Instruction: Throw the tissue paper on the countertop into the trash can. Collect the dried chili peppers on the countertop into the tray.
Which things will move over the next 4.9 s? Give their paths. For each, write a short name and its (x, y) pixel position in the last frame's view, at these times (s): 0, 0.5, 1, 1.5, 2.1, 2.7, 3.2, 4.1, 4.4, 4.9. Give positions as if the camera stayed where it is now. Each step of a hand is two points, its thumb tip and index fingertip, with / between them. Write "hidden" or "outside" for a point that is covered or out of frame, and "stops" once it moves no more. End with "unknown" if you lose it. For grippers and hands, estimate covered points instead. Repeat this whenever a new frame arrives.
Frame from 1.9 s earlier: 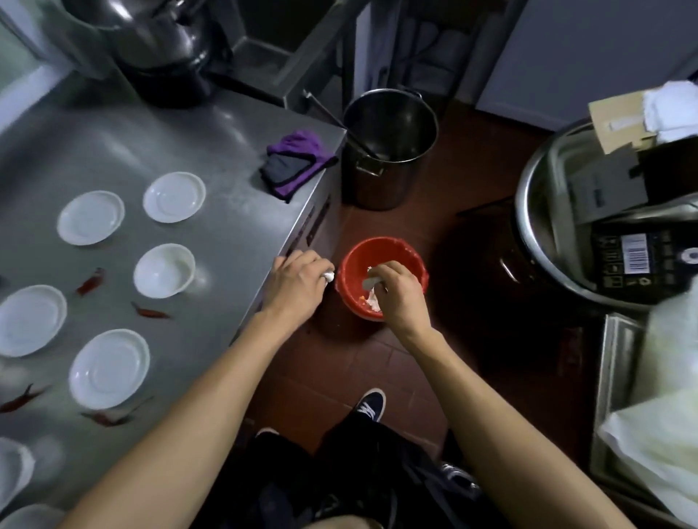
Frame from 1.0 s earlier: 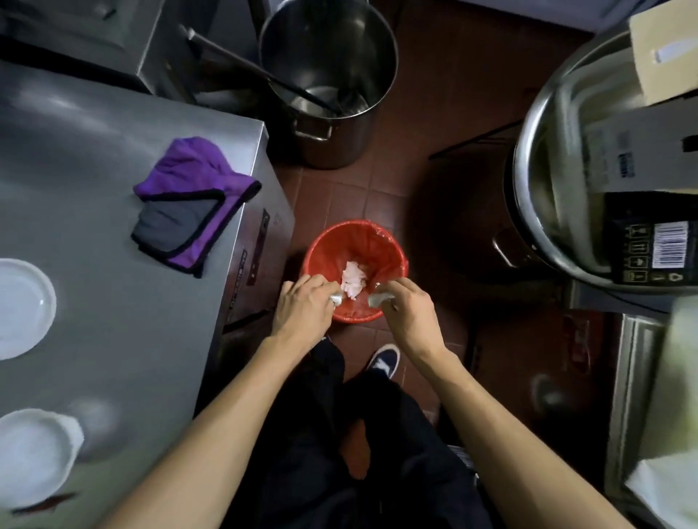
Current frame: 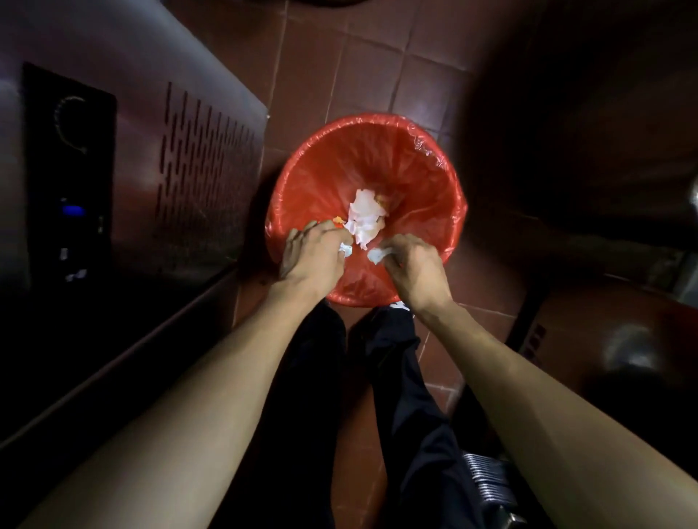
crumpled white tissue: (346, 250) (349, 224) (349, 224) hidden hidden hidden hidden hidden hidden hidden
crumpled white tissue: (377, 255) (367, 235) (367, 235) hidden hidden hidden hidden hidden hidden hidden
left hand: (337, 250)/(351, 238) (348, 248)/(352, 236) (320, 261)/(321, 232) outside/(135, 400) unknown
right hand: (393, 260)/(381, 250) (395, 261)/(391, 242) (419, 287)/(415, 252) outside/(455, 394) unknown

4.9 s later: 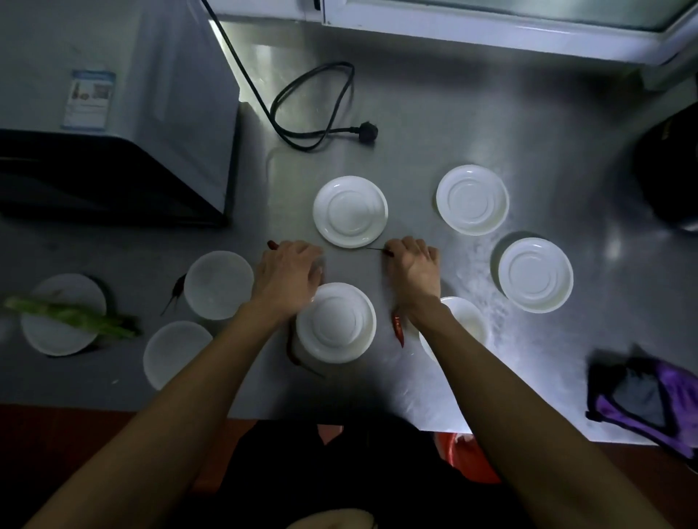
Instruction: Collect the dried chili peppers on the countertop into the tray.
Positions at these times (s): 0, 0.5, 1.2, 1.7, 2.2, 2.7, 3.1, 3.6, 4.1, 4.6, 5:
dried red chili pepper: (274, 245) (296, 260) (300, 253) (268, 259) (188, 330) (22, 428) outside outside outside outside outside
dried red chili pepper: (388, 252) (348, 257) (341, 264) (310, 267) (238, 317) (58, 392) outside outside outside outside outside
left hand: (317, 269)/(318, 254) (283, 259)/(285, 258) (287, 253)/(283, 256) (253, 265)/(256, 258) (169, 355)/(178, 339) outside outside outside outside outside outside
right hand: (397, 265)/(394, 261) (358, 267)/(350, 258) (348, 270)/(342, 264) (317, 272)/(310, 267) (243, 322)/(230, 316) (65, 397)/(52, 397) outside outside outside outside outside

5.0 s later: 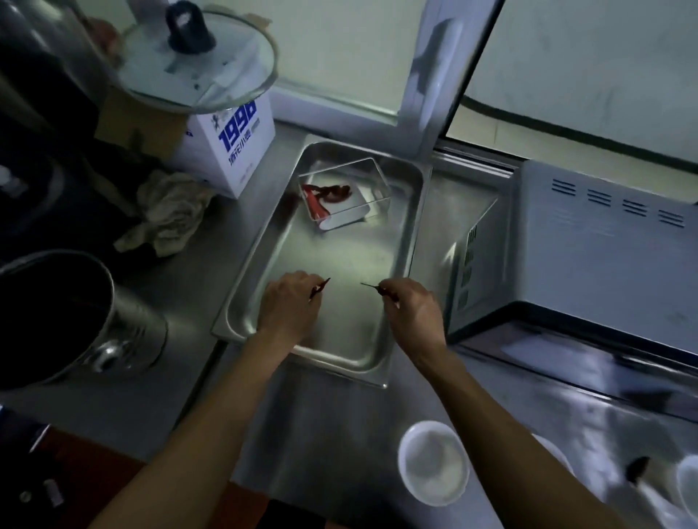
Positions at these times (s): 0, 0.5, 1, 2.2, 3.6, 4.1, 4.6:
dried red chili pepper: (318, 288) (316, 202) (345, 190) (339, 197) hidden hidden hidden
dried red chili pepper: (383, 290) (364, 219) (379, 199) (333, 200) hidden hidden hidden
left hand: (316, 293)/(317, 289) (319, 205)/(319, 207) (341, 190)/(344, 189) (318, 214)/(321, 208) outside/(553, 519) outside outside/(664, 511)
right hand: (391, 297)/(382, 289) (372, 222)/(364, 216) (383, 201)/(378, 197) (353, 210)/(352, 203) outside outside outside

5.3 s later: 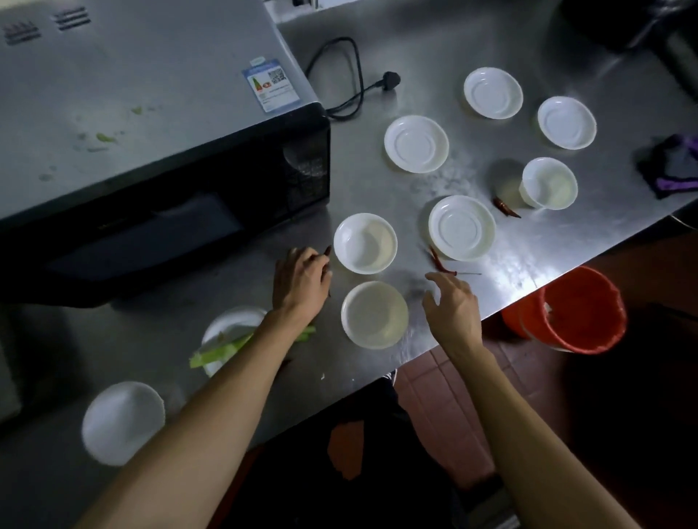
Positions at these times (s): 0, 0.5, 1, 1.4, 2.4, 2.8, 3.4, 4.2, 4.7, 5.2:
dried red chili pepper: (326, 253) (329, 267) (335, 279) (329, 291) (225, 364) outside outside outside outside outside
dried red chili pepper: (438, 262) (438, 252) (434, 272) (429, 285) (281, 317) (101, 473) outside outside outside outside
left hand: (326, 271)/(322, 268) (326, 275)/(325, 273) (325, 285)/(329, 283) (319, 299)/(325, 292) (215, 388)/(222, 368) outside outside outside outside outside
right hand: (429, 295)/(429, 278) (443, 279)/(440, 264) (450, 279)/(441, 271) (449, 288)/(439, 289) (291, 324)/(279, 322) (113, 485)/(97, 482) outside outside outside outside

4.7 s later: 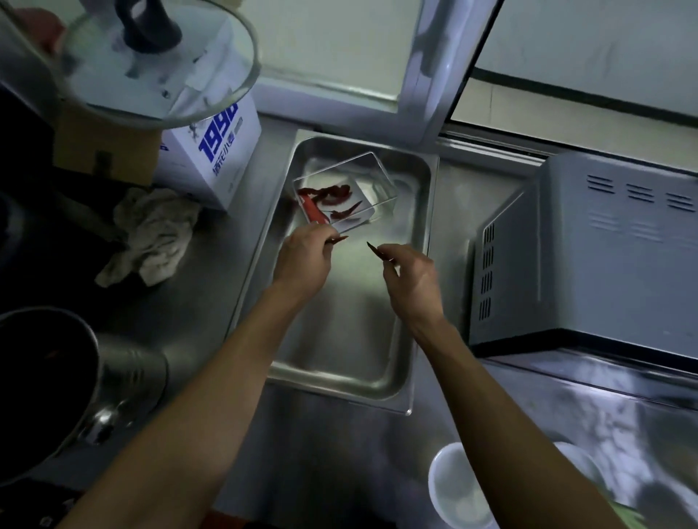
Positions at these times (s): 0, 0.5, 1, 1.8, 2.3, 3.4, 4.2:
dried red chili pepper: (337, 239) (341, 197) (332, 194) hidden hidden hidden hidden
dried red chili pepper: (377, 252) (370, 209) (352, 191) hidden hidden hidden hidden
left hand: (328, 242)/(337, 238) (332, 200)/(340, 190) (319, 205)/(326, 197) (331, 244)/(330, 230) (379, 347)/(374, 326) outside/(558, 526) outside
right hand: (391, 263)/(380, 248) (381, 216)/(371, 203) (364, 195)/(350, 186) (365, 241)/(364, 225) (425, 349)/(421, 327) outside outside

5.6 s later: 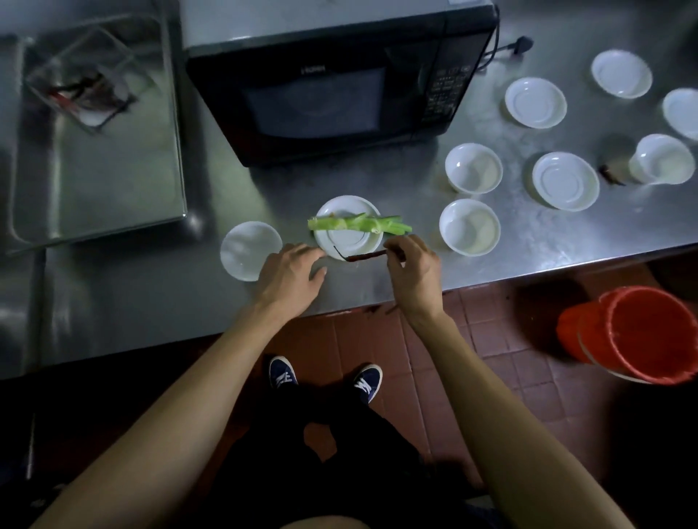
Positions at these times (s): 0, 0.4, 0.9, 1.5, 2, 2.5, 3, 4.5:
dried red chili pepper: (365, 256) (293, 220) (133, 169) (63, 97) (67, 70) (65, 73) hidden hidden
left hand: (322, 266)/(322, 255) (249, 240)/(248, 225) (103, 195)/(101, 182) (36, 137)/(39, 129) (49, 105)/(52, 100) (57, 110)/(57, 102) (82, 144)/(82, 129) (458, 303)/(467, 275)
right hand: (394, 253)/(388, 247) (328, 211)/(320, 207) (173, 160)/(163, 152) (100, 89)/(90, 83) (93, 65)/(86, 64) (94, 80)/(89, 70) (114, 133)/(116, 118) (511, 344)/(507, 324)

